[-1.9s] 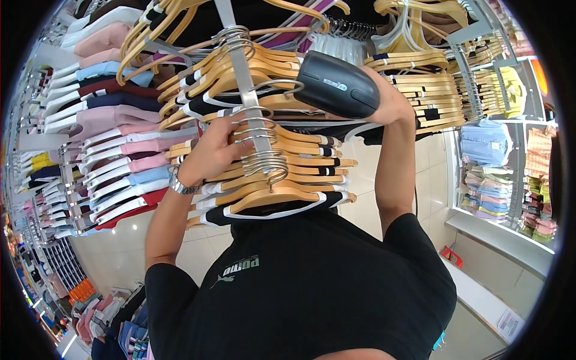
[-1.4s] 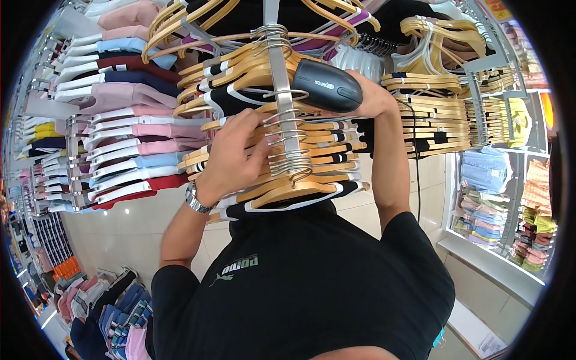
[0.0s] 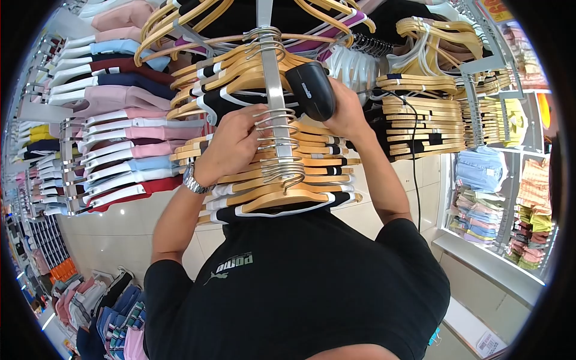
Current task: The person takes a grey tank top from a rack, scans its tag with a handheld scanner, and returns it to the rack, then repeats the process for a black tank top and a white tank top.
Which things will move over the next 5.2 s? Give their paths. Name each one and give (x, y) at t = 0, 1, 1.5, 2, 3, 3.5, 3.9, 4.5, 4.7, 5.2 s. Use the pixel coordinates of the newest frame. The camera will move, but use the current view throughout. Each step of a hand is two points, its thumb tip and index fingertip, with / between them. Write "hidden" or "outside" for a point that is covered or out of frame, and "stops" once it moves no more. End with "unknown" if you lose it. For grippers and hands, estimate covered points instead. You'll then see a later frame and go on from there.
black handheld barcode scanner: (311, 91) (323, 96) (382, 118) (347, 124) (389, 168) (407, 196) (418, 233) (426, 270) (414, 262) (361, 225)
black white-trimmed SIMPLE tank top on a wooden hanger: (256, 99) (257, 100) (320, 109) (303, 113) (341, 140) (371, 169) (387, 202) (391, 255) (367, 254) (299, 254)
left hand: (263, 132)/(273, 119) (270, 124)/(271, 118) (270, 129)/(272, 121) (270, 125)/(272, 118) (268, 124)/(267, 110) (270, 123)/(268, 110) (261, 110)/(270, 101) (200, 181)/(196, 167) (313, 265)/(317, 252) (251, 242)/(246, 236)
right hand: (312, 106)/(315, 79) (314, 113)/(320, 87) (363, 129)/(371, 112) (331, 133)/(349, 115) (368, 163)/(380, 162) (392, 193)/(405, 190) (406, 233)/(420, 230) (419, 274)/(429, 267) (403, 268)/(416, 253) (350, 239)/(359, 216)

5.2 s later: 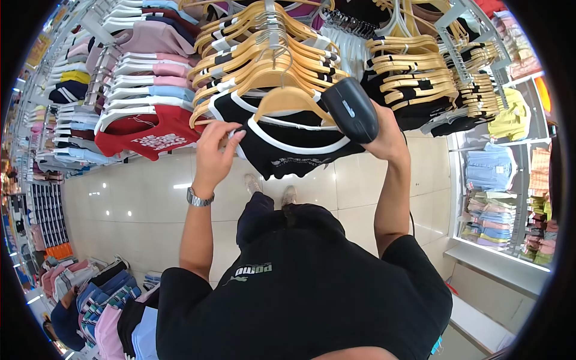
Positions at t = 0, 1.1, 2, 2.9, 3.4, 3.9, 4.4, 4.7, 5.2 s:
black handheld barcode scanner: (351, 110) (341, 86) (354, 107) (365, 185) (346, 198) (346, 200) (352, 197) (340, 205) (331, 218)
black white-trimmed SIMPLE tank top on a wooden hanger: (290, 148) (287, 132) (276, 142) (287, 170) (284, 177) (282, 186) (280, 180) (283, 180) (283, 184)
left hand: (241, 134)/(237, 128) (233, 119)/(226, 118) (225, 135)/(240, 124) (283, 178)/(292, 169) (222, 184)/(243, 173) (217, 194)/(232, 187) (217, 190)/(226, 184) (242, 200)/(250, 197) (250, 214)/(256, 211)
right hand: (343, 130)/(347, 100) (332, 111)/(335, 91) (348, 131)/(346, 114) (361, 206)/(352, 183) (335, 220)/(334, 190) (334, 219)/(336, 190) (339, 213)/(341, 183) (330, 223)/(328, 198) (324, 236)/(318, 211)

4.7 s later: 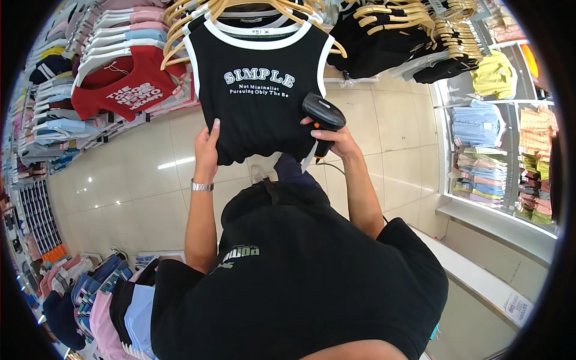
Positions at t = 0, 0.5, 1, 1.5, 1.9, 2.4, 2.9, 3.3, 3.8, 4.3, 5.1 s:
black handheld barcode scanner: (323, 114) (315, 132) (315, 134) (319, 128) (326, 119) (346, 108) (319, 117) (324, 112) (317, 112) (316, 111) (301, 116)
black white-trimmed SIMPLE tank top on a wooden hanger: (259, 94) (259, 97) (259, 93) (260, 94) (257, 93) (256, 90) (259, 88) (260, 87) (265, 78) (269, 74) (265, 77)
left hand: (216, 122)/(225, 121) (226, 135)/(232, 135) (221, 138)/(227, 139) (212, 138)/(213, 139) (191, 134)/(195, 132) (172, 131)/(179, 128) (202, 132)/(206, 129) (206, 131)/(209, 126) (221, 105)/(218, 95) (256, 8)/(257, 7) (275, 34)/(249, 27)
right hand: (315, 135)/(309, 109) (310, 153)/(301, 126) (308, 158)/(301, 130) (310, 146)/(306, 123) (320, 131)/(313, 114) (338, 116)/(332, 102) (312, 133)/(306, 115) (317, 127)/(310, 108) (312, 126)/(304, 109) (310, 125)/(308, 119) (296, 136)/(295, 118)

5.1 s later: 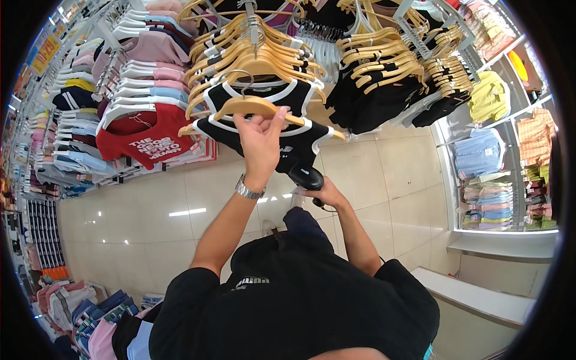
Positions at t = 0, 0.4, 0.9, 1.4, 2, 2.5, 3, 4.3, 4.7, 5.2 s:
black handheld barcode scanner: (307, 177) (317, 219) (313, 178) (306, 161) (330, 103) (327, 104) (315, 128) (304, 153) (290, 178) (305, 183)
black white-trimmed SIMPLE tank top on a wooden hanger: (275, 144) (218, 168) (212, 200) (227, 198) (250, 117) (255, 115) (256, 110) (258, 138) (259, 144) (258, 159)
left hand: (281, 112)/(260, 104) (268, 160)/(246, 152) (200, 205)/(195, 193) (214, 167)/(216, 162) (239, 67)/(237, 66) (244, 70)/(240, 71) (222, 110)/(213, 107) (243, 163)/(245, 154) (255, 183)/(252, 173) (243, 201)/(243, 192)
right hand: (303, 196)/(302, 179) (319, 238)/(309, 221) (302, 202)/(296, 182) (297, 181)/(302, 169) (318, 124)/(319, 110) (315, 120)/(320, 114) (305, 141)/(314, 124) (296, 174)/(292, 150) (287, 199)/(284, 177) (301, 205)/(293, 180)

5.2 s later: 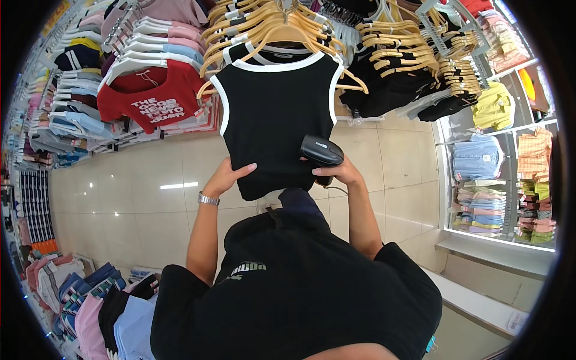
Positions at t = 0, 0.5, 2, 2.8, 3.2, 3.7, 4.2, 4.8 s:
black handheld barcode scanner: (321, 152) (321, 158) (325, 155) (351, 145) (335, 155) (328, 166) (330, 168) (315, 153)
left hand: (254, 166)/(253, 158) (243, 156)/(251, 150) (233, 164)/(240, 156) (210, 152)/(212, 150) (223, 162)/(224, 153) (223, 172)/(228, 162) (221, 172)/(226, 161) (221, 164)/(237, 156)
right hand: (316, 175)/(309, 149) (316, 181)/(308, 154) (319, 175)/(312, 148) (342, 158)/(339, 139) (329, 173)/(322, 151) (324, 186)/(316, 162) (326, 185)/(318, 163) (308, 167)/(313, 166)

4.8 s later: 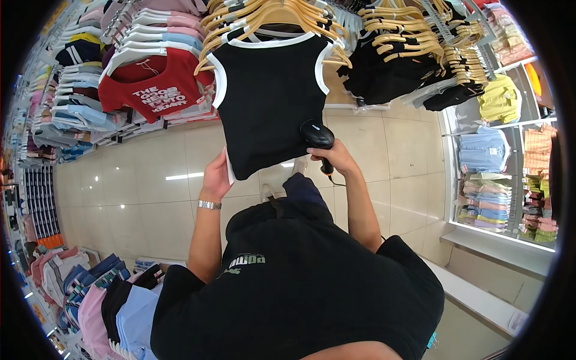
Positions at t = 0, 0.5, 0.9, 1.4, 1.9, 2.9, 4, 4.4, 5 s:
black handheld barcode scanner: (317, 137) (312, 136) (302, 147) (289, 157) (271, 171) (274, 174) (279, 164) (296, 123) (329, 81)
black white-trimmed SIMPLE tank top on a wooden hanger: (268, 103) (270, 101) (263, 90) (261, 81) (261, 81) (262, 81) (261, 79) (266, 72) (287, 46)
left hand: (220, 148)/(237, 141) (250, 154)/(252, 145) (252, 138)/(250, 136) (238, 126)/(246, 135) (241, 127)/(246, 132) (243, 131)/(242, 130) (246, 127)/(247, 131) (243, 118)/(235, 112) (261, 30)/(256, 13)
right hand: (310, 151)/(314, 151) (305, 152)/(311, 152) (296, 164)/(304, 164) (282, 181)/(287, 178) (269, 195)/(276, 190) (271, 195)/(279, 195) (276, 185)/(284, 185) (292, 145)/(296, 139) (323, 97)/(325, 97)

